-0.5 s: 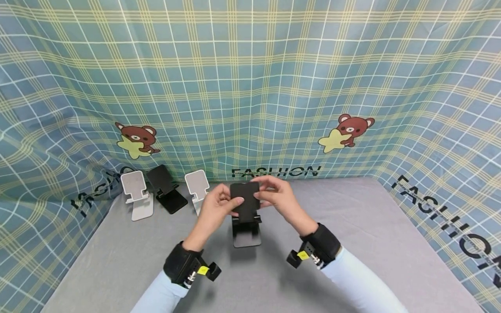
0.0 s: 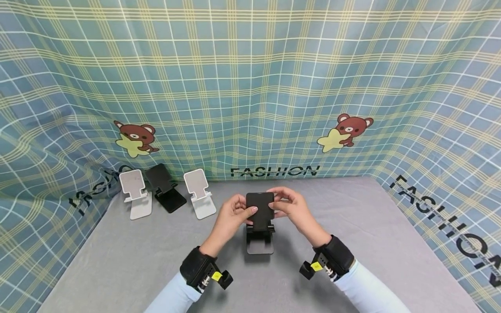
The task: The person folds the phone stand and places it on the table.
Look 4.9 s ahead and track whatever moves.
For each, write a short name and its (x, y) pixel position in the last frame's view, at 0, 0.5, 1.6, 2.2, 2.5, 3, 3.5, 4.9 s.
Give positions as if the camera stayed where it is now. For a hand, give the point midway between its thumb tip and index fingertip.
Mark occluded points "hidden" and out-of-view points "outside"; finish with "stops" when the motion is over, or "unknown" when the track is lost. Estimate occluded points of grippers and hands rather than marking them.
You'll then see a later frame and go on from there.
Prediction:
black folding phone stand: (260, 223) (262, 207) (260, 205) (261, 206) (261, 207) (263, 211) (263, 212) (258, 214)
left hand: (254, 209) (231, 196) (254, 218) (255, 220) (255, 220) (257, 222) (258, 223) (253, 219)
right hand: (269, 199) (274, 183) (270, 175) (255, 204) (256, 203) (256, 198) (257, 200) (251, 195)

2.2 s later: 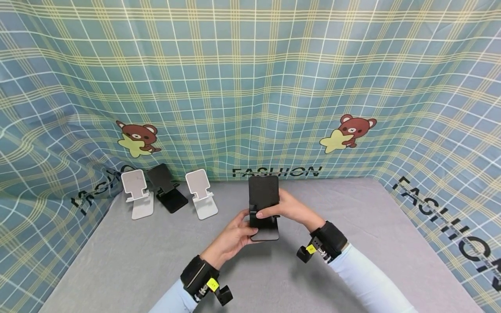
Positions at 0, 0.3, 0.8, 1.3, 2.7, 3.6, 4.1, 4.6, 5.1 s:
right hand: (258, 205) (258, 204) (258, 199) (259, 201) (254, 196) (253, 221) (258, 199) (272, 206) (272, 208)

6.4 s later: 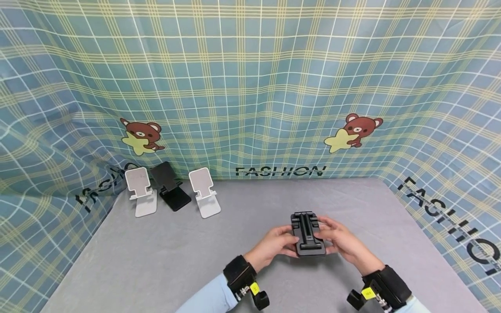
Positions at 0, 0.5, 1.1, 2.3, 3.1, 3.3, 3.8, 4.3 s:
black folding phone stand: (308, 233) (325, 245) (326, 248) stops
left hand: (299, 235) (309, 245) (314, 249) (271, 221) (192, 184) (195, 185) (195, 186) (203, 182)
right hand: (317, 225) (331, 236) (336, 242) (299, 199) (225, 188) (218, 186) (210, 188) (219, 183)

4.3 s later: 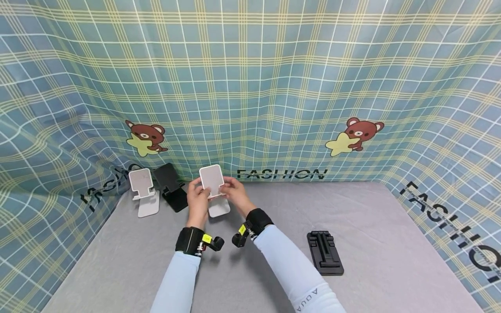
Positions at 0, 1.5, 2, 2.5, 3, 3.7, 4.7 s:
white folding phone stand: (214, 190) (270, 225) (275, 216) (273, 216) (270, 215) (272, 217) (272, 221)
left hand: (205, 183) (262, 215) (246, 210) (269, 225) (267, 225) (269, 226) (271, 227)
right hand: (220, 184) (275, 216) (280, 208) (278, 206) (282, 195) (269, 213) (268, 207)

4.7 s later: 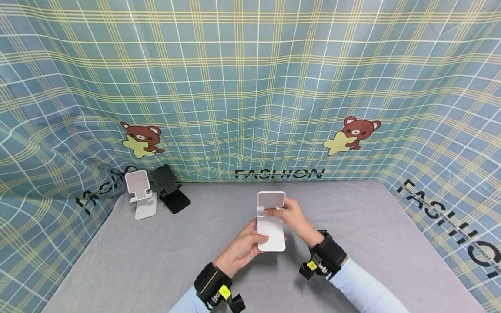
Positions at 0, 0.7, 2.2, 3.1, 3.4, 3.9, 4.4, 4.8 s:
left hand: (269, 227) (268, 227) (266, 222) (261, 222) (262, 223) (260, 222) (263, 219) (264, 221)
right hand: (266, 207) (269, 185) (261, 228) (271, 209) (273, 217) (275, 218) stops

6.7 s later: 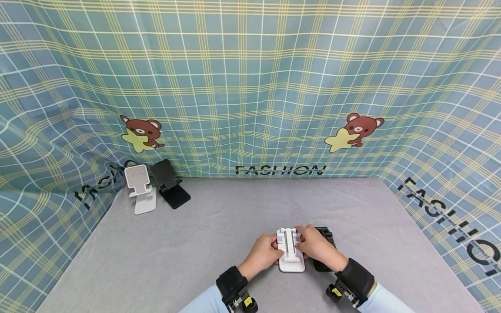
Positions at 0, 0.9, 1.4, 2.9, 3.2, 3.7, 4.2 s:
black folding phone stand: (170, 184) (170, 184) (170, 184) (194, 175) (227, 182) (261, 205) (269, 212)
left hand: (282, 254) (280, 253) (203, 182) (181, 167) (215, 170) (251, 192) (259, 199)
right hand: (297, 240) (298, 243) (297, 241) (297, 237) (288, 204) (272, 189) (266, 201)

